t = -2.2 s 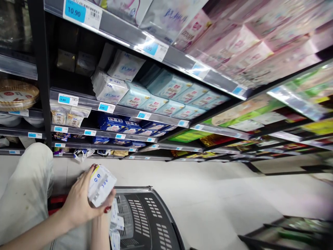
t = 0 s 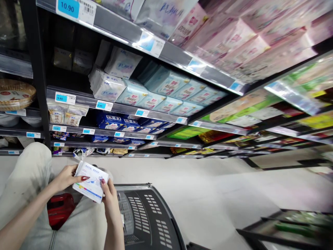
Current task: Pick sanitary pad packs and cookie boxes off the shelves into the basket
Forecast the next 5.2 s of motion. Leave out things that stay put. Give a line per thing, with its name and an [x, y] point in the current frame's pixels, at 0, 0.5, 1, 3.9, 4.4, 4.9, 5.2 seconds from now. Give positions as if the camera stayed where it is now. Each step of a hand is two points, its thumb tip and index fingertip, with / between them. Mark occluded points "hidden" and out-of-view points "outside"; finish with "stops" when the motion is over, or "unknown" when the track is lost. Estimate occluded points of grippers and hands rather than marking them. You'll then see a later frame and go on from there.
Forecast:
white and yellow ABC sanitary pad pack: [91, 181] [94, 183] [93, 188] hidden hidden hidden hidden
white and yellow ABC sanitary pad pack: [83, 62] [83, 62] [83, 62] hidden [80, 165] [81, 171] [81, 172]
left hand: [88, 178]/[86, 175] [82, 197]/[90, 170] [83, 195]/[89, 174] unknown
right hand: [100, 178]/[97, 177] [96, 200]/[104, 175] unknown

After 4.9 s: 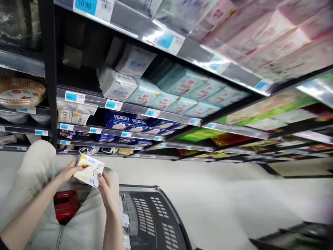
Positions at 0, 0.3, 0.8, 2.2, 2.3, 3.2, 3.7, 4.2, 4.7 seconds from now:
white and yellow ABC sanitary pad pack: [89, 170] [90, 171] [96, 176] [93, 175] [95, 177] [91, 168] [88, 173] [88, 167] [96, 167]
left hand: [87, 168]/[86, 161] [89, 166]/[87, 163] [85, 192]/[93, 164] [88, 182]/[92, 156] [89, 179]/[92, 158] [81, 156]/[90, 164] [77, 153]/[96, 161] [76, 156]/[82, 156] [86, 171]/[86, 153]
right hand: [97, 172]/[93, 169] [97, 172]/[93, 173] [96, 190]/[102, 169] [103, 170]/[95, 170] [105, 170]/[92, 173] unknown

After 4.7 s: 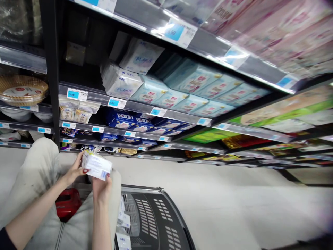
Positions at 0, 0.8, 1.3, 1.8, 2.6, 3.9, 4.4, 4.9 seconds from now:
white and yellow ABC sanitary pad pack: [97, 166] [101, 174] [94, 169] [93, 170] [92, 168] [94, 174] [93, 172] [90, 170]
left hand: [87, 169]/[88, 151] [94, 180]/[92, 158] [90, 183]/[89, 151] [91, 167]/[90, 161] [89, 158]/[90, 167] [85, 159]/[91, 160] [88, 161]/[88, 163] [84, 154]/[93, 168]
right hand: [106, 172]/[101, 163] [106, 170]/[97, 168] [104, 174]/[102, 163] [102, 173]/[98, 167] [104, 172]/[98, 169] [103, 172]/[97, 167] [104, 172]/[96, 167] [97, 180]/[101, 165]

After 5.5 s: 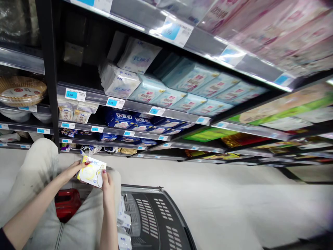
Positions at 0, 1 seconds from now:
white and yellow ABC sanitary pad pack: [92, 172] [96, 179]
left hand: [90, 162]/[91, 166] [86, 193]/[95, 168]
right hand: [102, 169]/[97, 173] [111, 199]/[104, 164]

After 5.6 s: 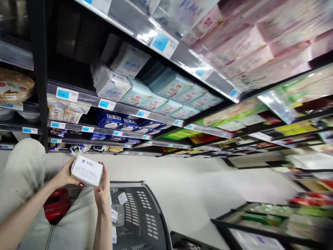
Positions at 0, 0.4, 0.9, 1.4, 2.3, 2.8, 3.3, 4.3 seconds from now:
left hand: [84, 186]/[84, 159] [82, 183]/[82, 158] [79, 167]/[79, 161] [79, 175]/[81, 160] [77, 187]/[83, 159] [79, 172]/[79, 161] stops
right hand: [94, 183]/[98, 162] [95, 180]/[88, 165] [93, 179]/[93, 162] [92, 180]/[93, 163] [90, 189]/[96, 163] [95, 178]/[88, 167] [94, 177]/[88, 169] [91, 181]/[92, 164]

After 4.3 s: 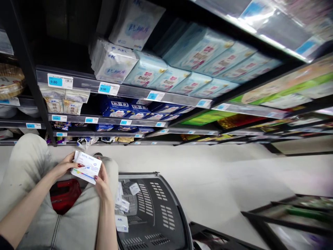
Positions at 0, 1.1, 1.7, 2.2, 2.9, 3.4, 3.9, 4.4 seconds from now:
left hand: [81, 166]/[83, 155] [81, 163]/[83, 152] [81, 164]/[84, 152] [80, 162]/[85, 151] [80, 164]/[85, 150] [80, 182]/[86, 151] [79, 185]/[86, 152] [79, 184]/[86, 152]
right hand: [94, 175]/[96, 157] [98, 171]/[96, 158] [98, 172]/[96, 157] [98, 173]/[97, 156] [98, 175]/[98, 155] [93, 182]/[102, 156] stops

